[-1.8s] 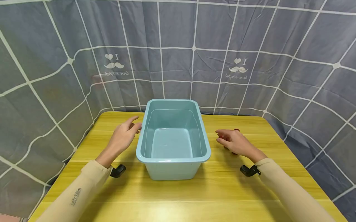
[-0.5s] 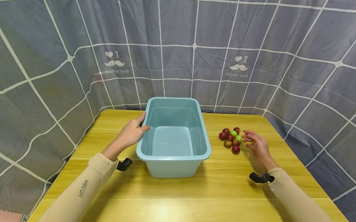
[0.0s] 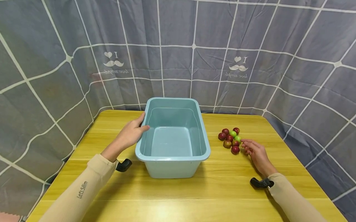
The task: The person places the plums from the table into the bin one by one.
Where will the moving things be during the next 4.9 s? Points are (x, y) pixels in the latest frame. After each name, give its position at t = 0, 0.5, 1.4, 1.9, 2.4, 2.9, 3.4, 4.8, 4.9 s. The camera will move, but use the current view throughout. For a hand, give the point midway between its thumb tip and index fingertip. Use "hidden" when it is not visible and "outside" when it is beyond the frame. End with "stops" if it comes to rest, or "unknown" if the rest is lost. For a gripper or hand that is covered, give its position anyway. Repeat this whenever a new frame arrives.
dark red plum: (235, 150) (235, 150) (234, 150) (235, 150) (234, 151) (235, 150) (235, 148) (225, 123) (223, 121)
right hand: (241, 142) (238, 145) (235, 149) (235, 150) (235, 150) (235, 148) (236, 147) (225, 122) (224, 120)

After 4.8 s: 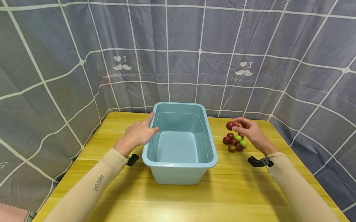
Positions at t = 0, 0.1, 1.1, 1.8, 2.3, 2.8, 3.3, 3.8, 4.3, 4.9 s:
dark red plum: (230, 126) (229, 124) (207, 113) (194, 110) (184, 115) (181, 118) (165, 134) stops
right hand: (231, 126) (229, 124) (206, 111) (191, 110) (183, 114) (179, 118) (181, 116) (188, 114) (199, 115) (216, 117)

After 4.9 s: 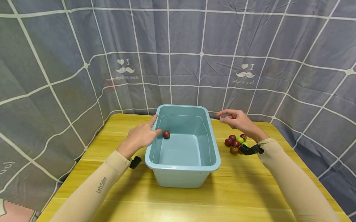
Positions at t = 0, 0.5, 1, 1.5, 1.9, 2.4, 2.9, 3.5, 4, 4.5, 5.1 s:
right hand: (217, 118) (230, 123) (240, 129) (245, 135) (247, 138) (248, 142) stops

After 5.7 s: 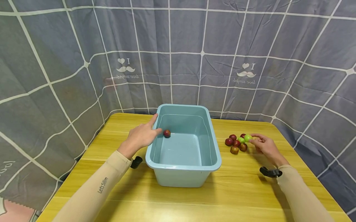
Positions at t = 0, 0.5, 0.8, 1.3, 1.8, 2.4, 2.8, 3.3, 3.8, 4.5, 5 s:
green plum: (248, 138) (242, 128) (236, 123) (219, 117) (203, 114) (192, 115) (189, 117) (191, 133) stops
right hand: (248, 138) (243, 128) (236, 123) (220, 116) (202, 114) (190, 116) (186, 119) (186, 120) (193, 118) (215, 121) (227, 126)

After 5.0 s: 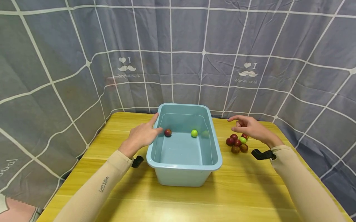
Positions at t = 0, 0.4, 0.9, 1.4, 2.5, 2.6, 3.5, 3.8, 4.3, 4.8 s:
red-yellow plum: (244, 148) (244, 148) (244, 148) (244, 148) (243, 148) (243, 148) (246, 148) (245, 147) (244, 142) (241, 136)
right hand: (229, 126) (236, 131) (242, 140) (244, 144) (243, 147) (243, 148) (245, 146) (245, 146) (243, 141) (240, 136)

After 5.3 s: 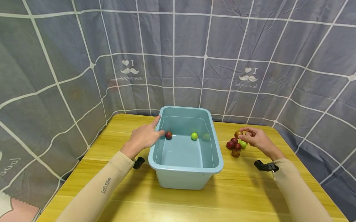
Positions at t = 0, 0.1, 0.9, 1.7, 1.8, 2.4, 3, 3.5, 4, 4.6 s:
red-yellow plum: (238, 134) (237, 133) (225, 122) (208, 118) (205, 117) (194, 119) (188, 122) (186, 139) stops
right hand: (238, 134) (237, 133) (224, 121) (207, 118) (202, 118) (192, 120) (186, 123) (188, 120) (207, 120) (226, 124)

